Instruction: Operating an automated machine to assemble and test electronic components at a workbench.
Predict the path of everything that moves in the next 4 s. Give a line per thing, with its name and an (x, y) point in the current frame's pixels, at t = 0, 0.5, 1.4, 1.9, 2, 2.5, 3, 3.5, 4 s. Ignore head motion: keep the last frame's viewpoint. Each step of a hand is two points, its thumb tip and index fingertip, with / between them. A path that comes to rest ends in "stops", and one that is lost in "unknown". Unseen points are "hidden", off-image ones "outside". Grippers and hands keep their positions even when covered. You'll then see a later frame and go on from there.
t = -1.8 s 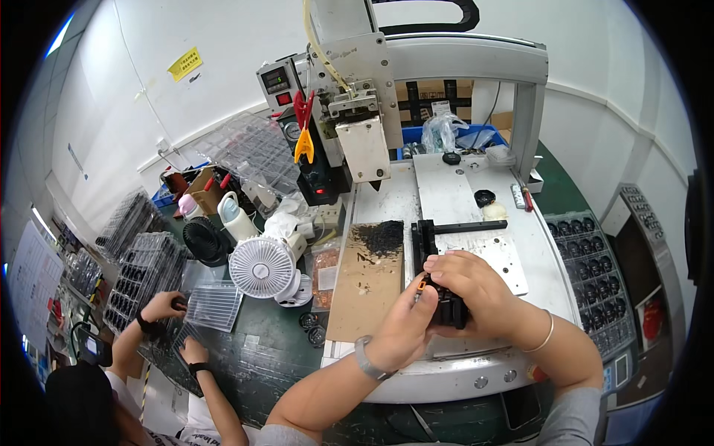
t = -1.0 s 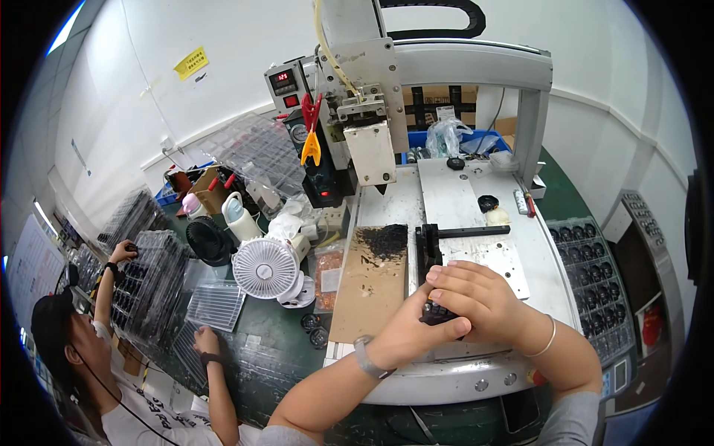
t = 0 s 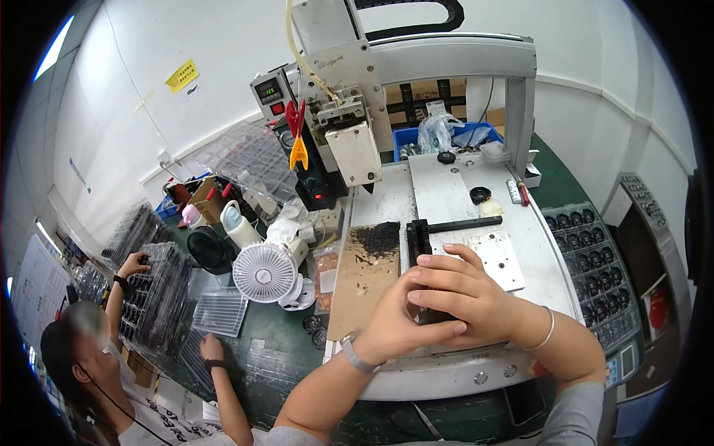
black cylindrical jig block: (435, 316) (431, 315) (502, 232) (523, 201) (534, 220) (539, 238) stops
black round part with orange tab: hidden hidden hidden hidden hidden hidden (543, 205) (434, 230) hidden
left hand: (459, 327)/(449, 271) (462, 331)/(449, 263) (467, 325)/(437, 243) (488, 352)/(491, 291) (492, 363)/(507, 310) (493, 366)/(503, 344) (494, 347)/(499, 331) (454, 254)/(412, 206) (450, 250)/(423, 210)
right hand: (429, 331)/(415, 301) (431, 329)/(414, 308) (437, 318)/(426, 308) (526, 222)/(526, 188) (537, 243)/(541, 218) (537, 247)/(540, 218) (537, 211)/(544, 191) (443, 218)/(440, 209) (430, 234)/(432, 230)

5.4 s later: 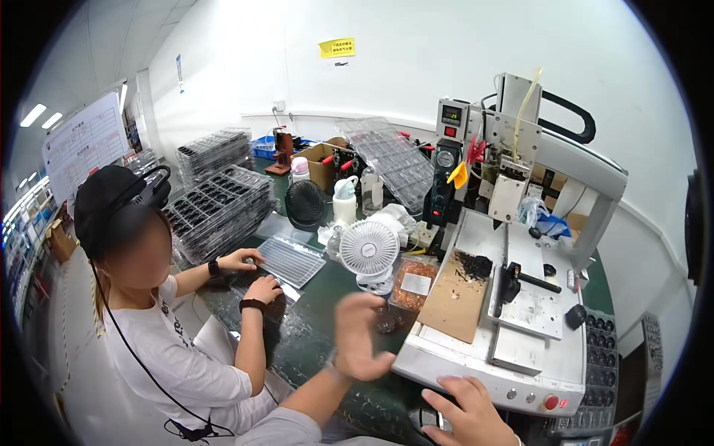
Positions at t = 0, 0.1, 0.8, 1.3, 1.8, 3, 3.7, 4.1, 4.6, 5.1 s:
white cloth: (328, 235) (328, 235) (328, 235) (303, 208) (442, 399) (445, 370) (417, 366) (430, 431) (405, 375) (424, 392)
left hand: (393, 349)/(375, 311) (301, 261)/(297, 253) (300, 248)/(295, 245) (300, 204)/(300, 206) (417, 379)/(419, 371) (423, 337)/(425, 336) (418, 340)/(419, 338) outside/(410, 441) (407, 389)/(417, 371) (427, 402)/(439, 389)
right hand: (435, 426)/(431, 393) (434, 414)/(441, 382) (433, 424)/(429, 409) (433, 409)/(427, 398) (426, 411)/(441, 380) (480, 372)/(489, 337) (414, 394)/(449, 353) (428, 416)/(432, 409) (586, 429)/(571, 432) (511, 409)/(497, 411)

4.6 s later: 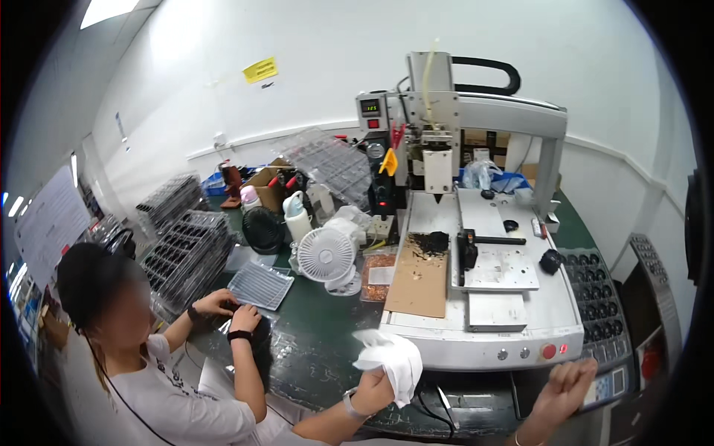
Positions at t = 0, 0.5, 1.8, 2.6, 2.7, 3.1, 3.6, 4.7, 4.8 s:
white cloth: (393, 360) (415, 374) (338, 332) hidden hidden hidden hidden (293, 253) (293, 253)
left hand: (398, 373)/(403, 354) (421, 380)/(429, 365) (316, 288)/(316, 280) (338, 197)/(331, 182) (384, 212)/(382, 194) (516, 335)/(524, 322) (480, 279)/(476, 248) (485, 281)/(480, 238) (485, 281)/(480, 238)
right hand: (594, 366)/(580, 373) (506, 367)/(493, 372) (485, 376)/(479, 379) (475, 373)/(472, 373) (476, 375)/(474, 372) (491, 374)/(512, 350) (473, 379)/(495, 360) (486, 374)/(510, 354) (487, 373)/(510, 353)

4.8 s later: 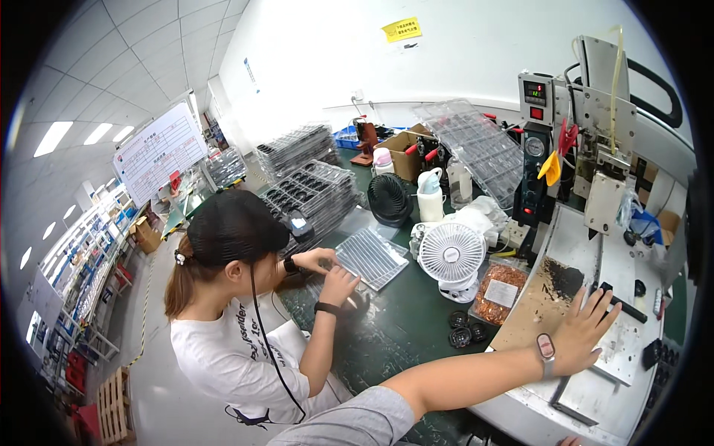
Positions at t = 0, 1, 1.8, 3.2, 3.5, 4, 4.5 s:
left hand: (597, 350)/(616, 299) (597, 357)/(618, 309) (600, 358)/(626, 320) outside outside outside outside
right hand: outside/(568, 439) outside/(565, 440) outside/(569, 439) (421, 413)/(422, 421) outside (529, 443)/(563, 427) (528, 441)/(559, 428)

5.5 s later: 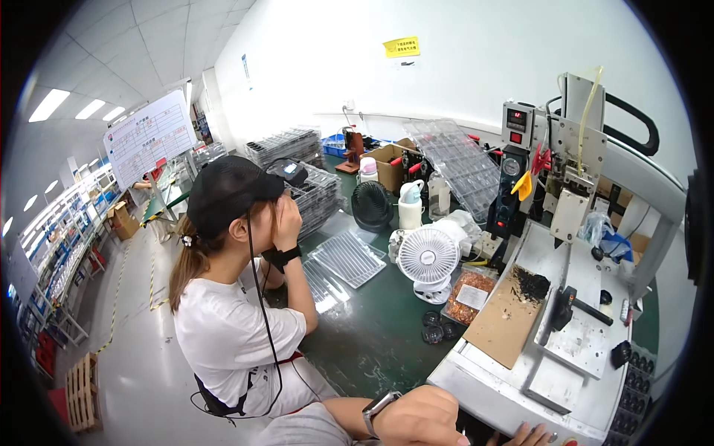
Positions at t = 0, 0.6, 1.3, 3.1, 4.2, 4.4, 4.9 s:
left hand: outside/(465, 444) outside outside (431, 361)/(440, 363) (434, 357)/(439, 365) (441, 368)/(446, 368) (451, 411)/(469, 383)

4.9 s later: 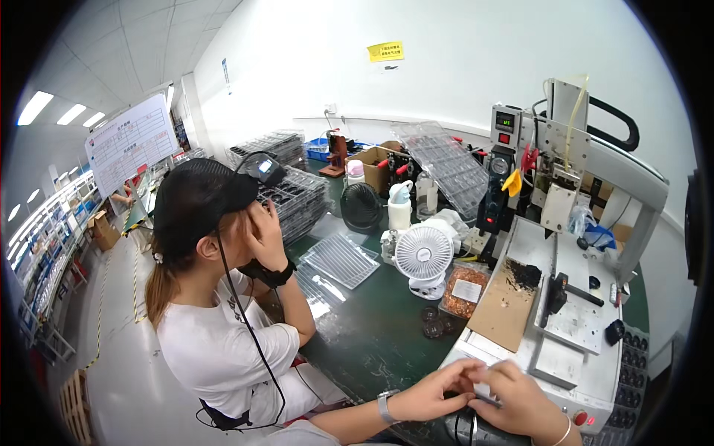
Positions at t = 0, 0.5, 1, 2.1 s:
left hand: (465, 395)/(479, 367) (449, 401)/(459, 385) (462, 374)/(464, 369) (501, 389)/(506, 379)
right hand: (473, 407)/(477, 382) (458, 411)/(460, 403) (564, 427)/(570, 421) (521, 423)/(528, 415)

